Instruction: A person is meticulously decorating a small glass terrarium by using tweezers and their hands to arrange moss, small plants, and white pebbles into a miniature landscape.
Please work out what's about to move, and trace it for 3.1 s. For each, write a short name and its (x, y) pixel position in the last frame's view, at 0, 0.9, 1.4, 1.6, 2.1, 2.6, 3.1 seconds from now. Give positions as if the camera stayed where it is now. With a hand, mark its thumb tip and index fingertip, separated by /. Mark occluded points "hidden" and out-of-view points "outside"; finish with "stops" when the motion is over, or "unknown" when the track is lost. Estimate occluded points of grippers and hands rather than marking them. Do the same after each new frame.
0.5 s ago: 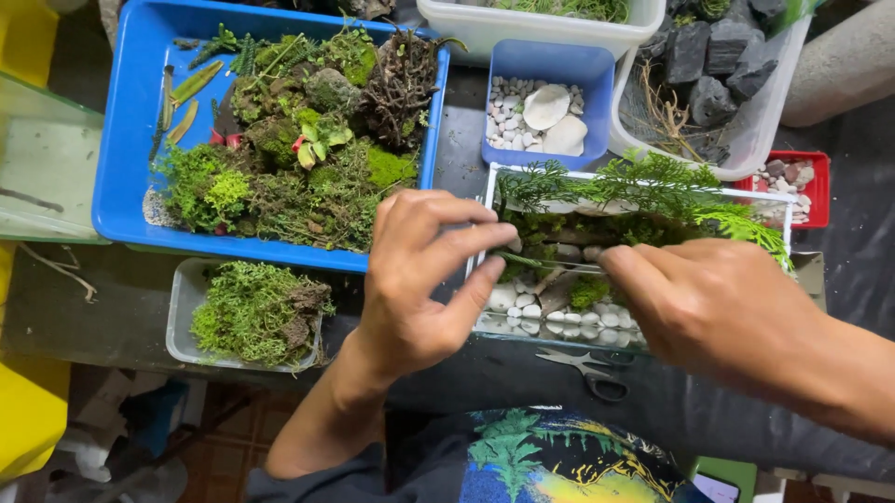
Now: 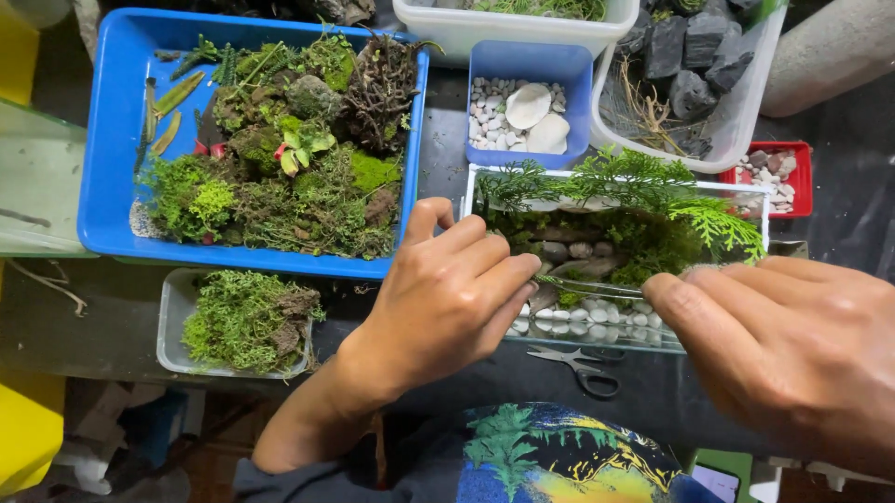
metal tweezers: (622, 292) (595, 257) (559, 237) (570, 227) (543, 216) (535, 232) (530, 231)
small green plant stem: (552, 281) (508, 259) (494, 230) (502, 222) hidden hidden hidden
left hand: (531, 275)/(524, 273) (529, 266)/(524, 254) (443, 256)/(451, 241) (444, 254)/(454, 244) (441, 254)/(451, 244) (447, 251)/(456, 244) (453, 254)/(461, 247)
right hand: (688, 311)/(656, 295) (631, 284)/(639, 266) (588, 257)/(592, 244) (606, 256)/(608, 237) (569, 236)/(571, 216) (556, 248)/(560, 238) (554, 248)/(554, 236)

